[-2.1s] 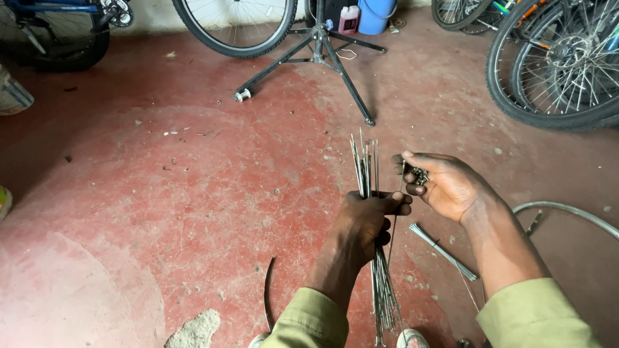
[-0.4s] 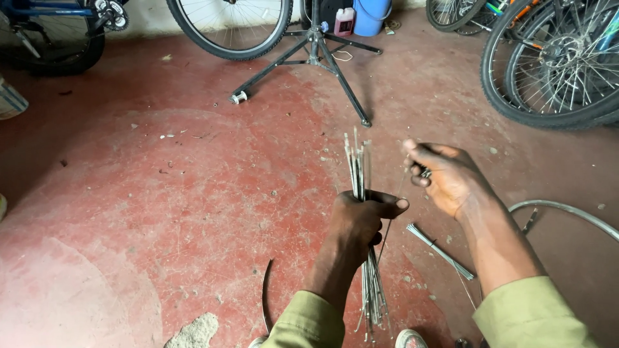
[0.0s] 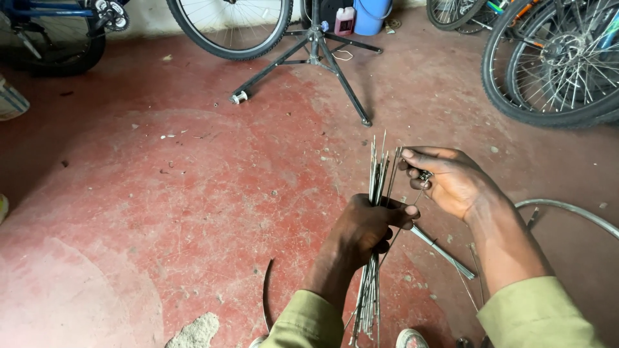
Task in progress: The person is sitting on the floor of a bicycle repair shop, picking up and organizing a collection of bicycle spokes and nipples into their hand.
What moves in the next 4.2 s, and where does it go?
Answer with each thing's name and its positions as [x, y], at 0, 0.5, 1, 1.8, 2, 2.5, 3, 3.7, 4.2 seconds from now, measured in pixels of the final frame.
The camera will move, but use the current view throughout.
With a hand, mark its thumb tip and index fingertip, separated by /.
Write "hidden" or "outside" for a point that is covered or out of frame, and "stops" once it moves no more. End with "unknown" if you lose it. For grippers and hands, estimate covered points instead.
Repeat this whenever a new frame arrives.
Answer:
handful of spoke nipples: [425, 176] [428, 175] [439, 172] [439, 173] [437, 173] [440, 177] [437, 167] [432, 174] [429, 168]
left hand: [416, 212]/[407, 216] [400, 191]/[397, 202] [393, 192]/[403, 202] [393, 197]/[404, 203] [393, 197]/[404, 204] [394, 197]/[403, 204] [393, 195]/[405, 201] stops
right hand: [403, 152]/[403, 154] [407, 156]/[403, 156] [424, 146]/[421, 151] [421, 153]/[420, 153] [419, 153]/[418, 154] [421, 152]/[421, 163] [426, 135]/[421, 149] [421, 133]/[423, 151] [417, 134]/[422, 148]

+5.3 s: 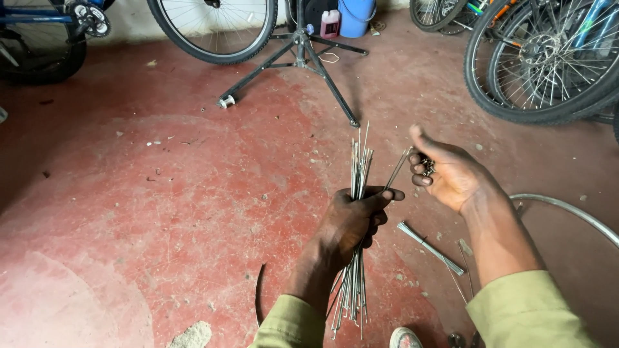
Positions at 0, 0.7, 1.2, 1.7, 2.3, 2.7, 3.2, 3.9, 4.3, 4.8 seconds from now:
left hand: [389, 193]/[397, 197] [390, 193]/[400, 196] [386, 191]/[394, 195] [388, 193]/[395, 197] [385, 192]/[392, 196] [384, 192]/[394, 196] [383, 192]/[393, 196] [381, 194]/[386, 194] [380, 194]/[385, 192] [383, 193]/[389, 195]
right hand: [411, 132]/[416, 148] [408, 140]/[419, 151] [413, 136]/[417, 146] [417, 143]/[417, 145] [417, 146]/[415, 138] [410, 150]/[407, 143] [409, 151]/[405, 144] [405, 151]/[404, 146] [401, 151]/[404, 151] [404, 146]/[404, 148]

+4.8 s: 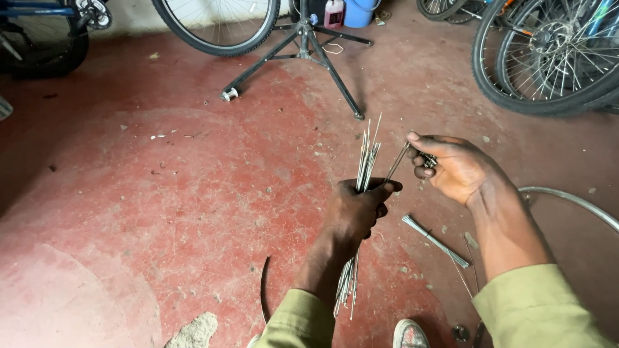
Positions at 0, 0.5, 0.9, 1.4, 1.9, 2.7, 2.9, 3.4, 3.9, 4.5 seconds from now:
bundle of metal bicycle spokes: [357, 220] [358, 222] [364, 222] [369, 222] [372, 223] [363, 225] [364, 225] [360, 228] [363, 228] [366, 226]
left hand: [390, 187]/[396, 189] [393, 187]/[399, 191] [389, 184]/[401, 193] [389, 184]/[396, 192] [390, 189]/[402, 197] [394, 185]/[403, 188] [398, 190]/[406, 191] [400, 202]/[395, 200] [402, 201]/[394, 200] [403, 197]/[393, 199]
right hand: [412, 140]/[412, 142] [411, 136]/[415, 145] [412, 133]/[418, 143] [414, 138]/[418, 142] [414, 134]/[416, 142] [415, 125]/[420, 136] [415, 126]/[420, 137] [411, 130]/[411, 134] [412, 124]/[410, 132] [406, 127]/[419, 141]

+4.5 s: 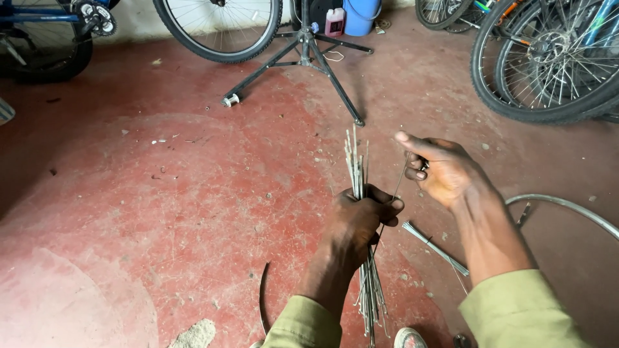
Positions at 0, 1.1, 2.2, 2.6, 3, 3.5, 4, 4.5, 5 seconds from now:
left hand: [400, 201]/[390, 203] [383, 180]/[392, 187] [380, 185]/[389, 192] [381, 187]/[391, 194] [381, 188]/[393, 194] [381, 187]/[390, 193] [380, 184]/[390, 187] stops
right hand: [402, 132]/[414, 145] [395, 143]/[396, 144] [413, 143]/[408, 142] [408, 145]/[404, 141] [412, 150]/[405, 143] [410, 150]/[405, 147] [406, 135]/[410, 142] [413, 122]/[414, 141] [405, 126]/[412, 139]

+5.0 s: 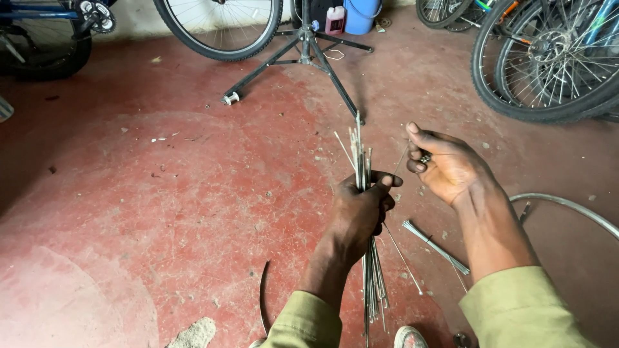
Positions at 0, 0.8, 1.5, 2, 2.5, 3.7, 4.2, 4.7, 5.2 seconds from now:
bundle of metal bicycle spokes: [368, 222] [380, 224] [376, 221] [374, 219] [373, 221] [362, 218] stops
handful of spoke nipples: [425, 158] [412, 161] [407, 164] [406, 159] [408, 159] [413, 159] stops
left hand: [385, 178]/[396, 183] [402, 174]/[409, 195] [398, 179]/[398, 178] [380, 162]/[397, 168] [385, 167]/[397, 173] [374, 170]/[380, 177] [381, 182]/[388, 193] [380, 185]/[384, 198] [381, 186]/[384, 198]
right hand: [407, 122]/[414, 135] [436, 103]/[398, 138] [383, 136]/[393, 147] [404, 126]/[399, 149] [397, 139]/[392, 145] [394, 142]/[397, 144] [404, 143]/[402, 139] [399, 143]/[397, 139] [395, 142]/[396, 138]

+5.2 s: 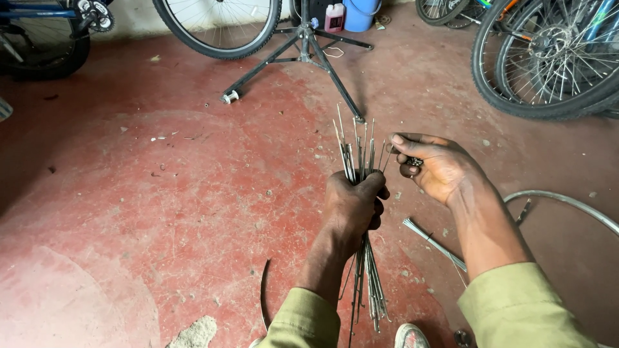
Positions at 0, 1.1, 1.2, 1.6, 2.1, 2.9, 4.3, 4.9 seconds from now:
handful of spoke nipples: [414, 161] [415, 165] [410, 162] [410, 165] [408, 168] [412, 161] [421, 166] [429, 166]
left hand: [381, 185]/[384, 197] [381, 184]/[379, 198] [379, 184]/[376, 198] [377, 182]/[376, 196] [374, 174]/[376, 184] [379, 175]/[380, 189] [389, 175]/[388, 196] [394, 177]/[392, 198]
right hand: [395, 141]/[396, 138] [394, 134]/[403, 144] [395, 130]/[400, 143] [389, 136]/[402, 143] [403, 160]/[397, 151] [399, 144]/[395, 136] [410, 135]/[414, 139] [417, 145]/[418, 140]

